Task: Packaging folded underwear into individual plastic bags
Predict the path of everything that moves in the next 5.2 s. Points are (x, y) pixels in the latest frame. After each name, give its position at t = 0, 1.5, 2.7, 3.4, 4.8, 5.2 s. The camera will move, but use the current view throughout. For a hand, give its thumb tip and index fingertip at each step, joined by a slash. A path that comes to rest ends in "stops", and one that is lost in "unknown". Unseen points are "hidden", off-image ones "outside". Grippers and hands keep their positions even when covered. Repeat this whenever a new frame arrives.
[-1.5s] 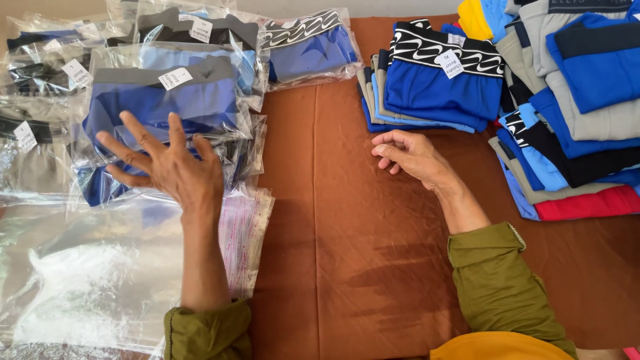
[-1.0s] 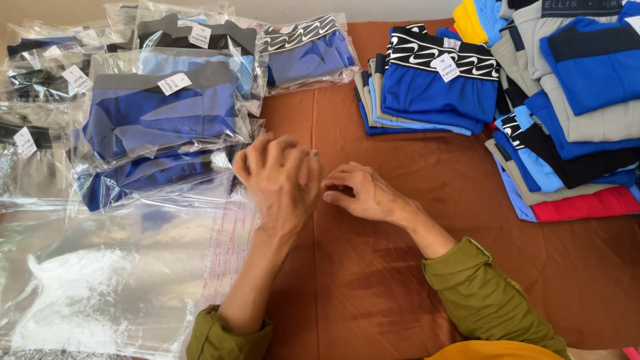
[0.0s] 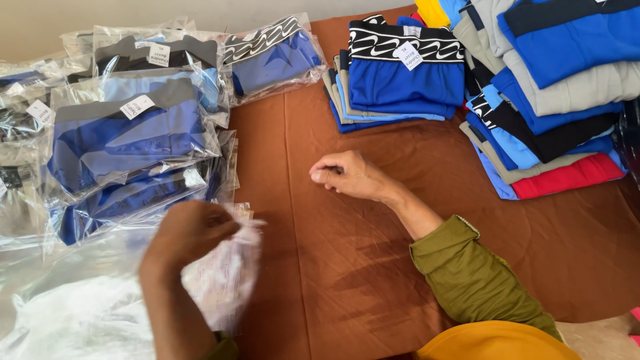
clear plastic bag: (140, 290) (302, 178) (315, 175) (314, 163) (252, 162) (278, 173)
left hand: (239, 226)/(231, 239) (304, 180)/(284, 165) (319, 219)/(313, 208) (328, 206)/(328, 204) (229, 181)/(248, 148) (239, 177)/(260, 150)
right hand: (314, 176)/(312, 180) (352, 133)/(358, 116) (369, 134)/(367, 124) (369, 118)/(362, 122) (342, 134)/(316, 136) (358, 133)/(350, 127)

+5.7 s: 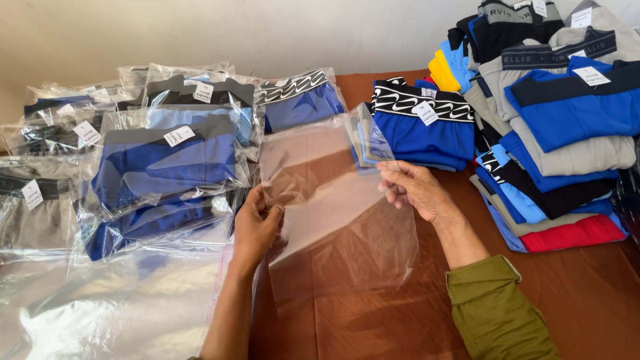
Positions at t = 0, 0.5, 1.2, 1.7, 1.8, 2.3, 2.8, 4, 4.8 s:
clear plastic bag: (335, 205) (333, 214) (332, 223) (333, 224) (333, 224) (333, 224) (336, 255) (344, 260) (344, 260)
blue underwear with black-and-white swoosh waistband: (423, 126) (423, 126) (423, 126) (423, 126) (421, 123) (419, 122) (350, 192) (355, 199) (360, 206)
left hand: (280, 208)/(270, 184) (314, 202)/(294, 180) (311, 231)/(303, 195) (311, 233)/(309, 206) (312, 234)/(310, 207) (314, 235)/(312, 208) (295, 208)/(284, 185) (314, 203)/(303, 188) (336, 221)/(325, 199)
right hand: (384, 173)/(379, 167) (382, 181)/(381, 165) (376, 199)/(376, 197) (442, 141)/(429, 153) (439, 141)/(430, 151) (437, 140)/(430, 145) (356, 211)/(354, 221) (385, 185)/(396, 172) (381, 182)/(393, 170)

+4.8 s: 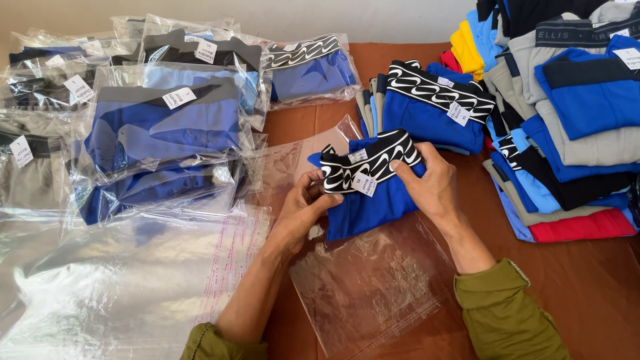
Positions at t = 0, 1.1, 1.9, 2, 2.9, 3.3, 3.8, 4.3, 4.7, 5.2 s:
clear plastic bag: (355, 240) (355, 240) (347, 234) (342, 227) (338, 202) (329, 196) (331, 187) (325, 161) (321, 148) (319, 149)
blue underwear with black-and-white swoosh waistband: (370, 186) (357, 192) (385, 166) (387, 163) (404, 154) (388, 210) (391, 225) (369, 212) (362, 188) (366, 190)
left hand: (345, 199)/(333, 176) (335, 180)/(325, 186) (322, 212)/(314, 190) (321, 203)/(310, 178) (351, 233)/(352, 230) (342, 223)/(340, 212) (338, 210)/(344, 197) (324, 178)/(326, 165) (308, 184)/(314, 162) (327, 176)/(318, 190)
right hand: (393, 162)/(406, 150) (377, 178)/(373, 153) (390, 169)/(395, 163) (388, 166)/(394, 160) (407, 157)/(407, 143) (408, 215)/(396, 198) (404, 225)/(408, 223) (395, 222)/(384, 199) (377, 188)/(381, 167) (380, 187)/(382, 181)

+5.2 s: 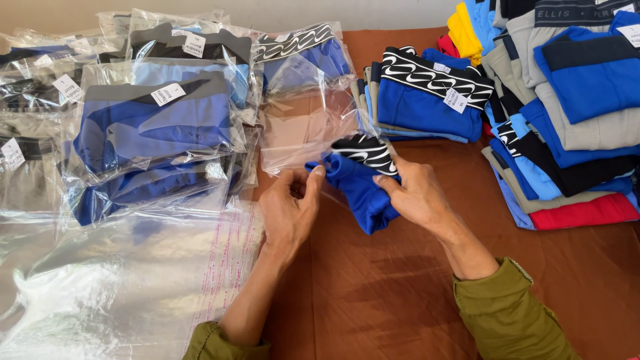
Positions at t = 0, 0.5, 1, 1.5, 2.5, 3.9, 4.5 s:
clear plastic bag: (312, 142) (308, 140) (312, 132) (322, 136) (325, 154) (355, 160) (365, 167)
blue underwear with black-and-white swoosh waistband: (362, 182) (355, 188) (348, 188) (362, 186) (359, 166) (354, 167) (360, 174)
left hand: (321, 170)/(312, 184) (316, 170)/(293, 176) (303, 178)/(294, 183) (355, 196)/(355, 196) (346, 199)/(339, 204) (354, 188)/(283, 165) (310, 178)/(279, 166)
right hand: (376, 179)/(378, 173) (373, 182)/(371, 177) (370, 186)/(366, 176) (380, 186)/(370, 168) (379, 164)/(386, 140) (359, 178)/(357, 154) (363, 187)/(374, 188)

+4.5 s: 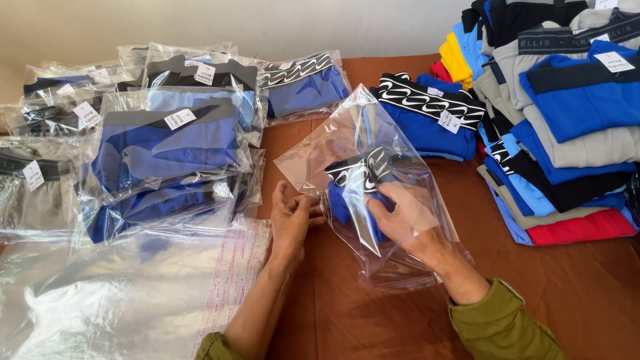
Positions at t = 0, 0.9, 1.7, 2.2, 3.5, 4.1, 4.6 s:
clear plastic bag: (365, 185) (353, 196) (349, 193) (348, 184) (342, 183) (342, 184) (360, 203)
blue underwear with black-and-white swoosh waistband: (360, 192) (356, 202) (346, 190) (341, 187) (330, 179) (327, 184) (352, 201)
left hand: (312, 196)/(282, 186) (292, 193)/(273, 171) (377, 231)/(379, 211) (386, 243)/(396, 222) (361, 220)/(338, 179) (268, 191)/(257, 173) (289, 185)/(266, 171)
right hand: (363, 204)/(374, 205) (338, 237)/(332, 194) (340, 227)/(321, 202) (343, 208)/(329, 181) (396, 156)/(392, 185) (381, 176)/(382, 174) (416, 190)/(409, 186)

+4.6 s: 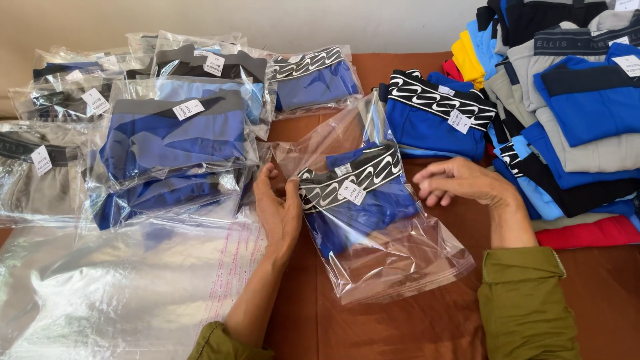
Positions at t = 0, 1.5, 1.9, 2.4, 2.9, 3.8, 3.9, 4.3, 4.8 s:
clear plastic bag: (365, 200) (352, 234) (352, 233) (350, 233) (348, 226) (340, 221) (337, 218) (339, 213) (344, 210)
blue underwear with black-and-white swoosh waistband: (357, 198) (351, 226) (350, 225) (349, 227) (347, 223) (343, 213) (341, 211) (343, 209) (349, 209)
left hand: (295, 179)/(272, 165) (294, 177)/(286, 173) (311, 196)/(298, 184) (290, 176)/(298, 183) (293, 176)/(280, 171) (291, 185)/(282, 174) (288, 183)/(274, 172) (288, 182)/(272, 173) (293, 183)/(278, 173)
right hand: (423, 189)/(415, 184) (404, 185)/(403, 193) (402, 177)/(401, 184) (400, 164)/(400, 167) (398, 168)/(400, 173) (362, 320)/(351, 259) (360, 323)/(348, 259) (353, 287)/(367, 273) (290, 292)/(300, 301)

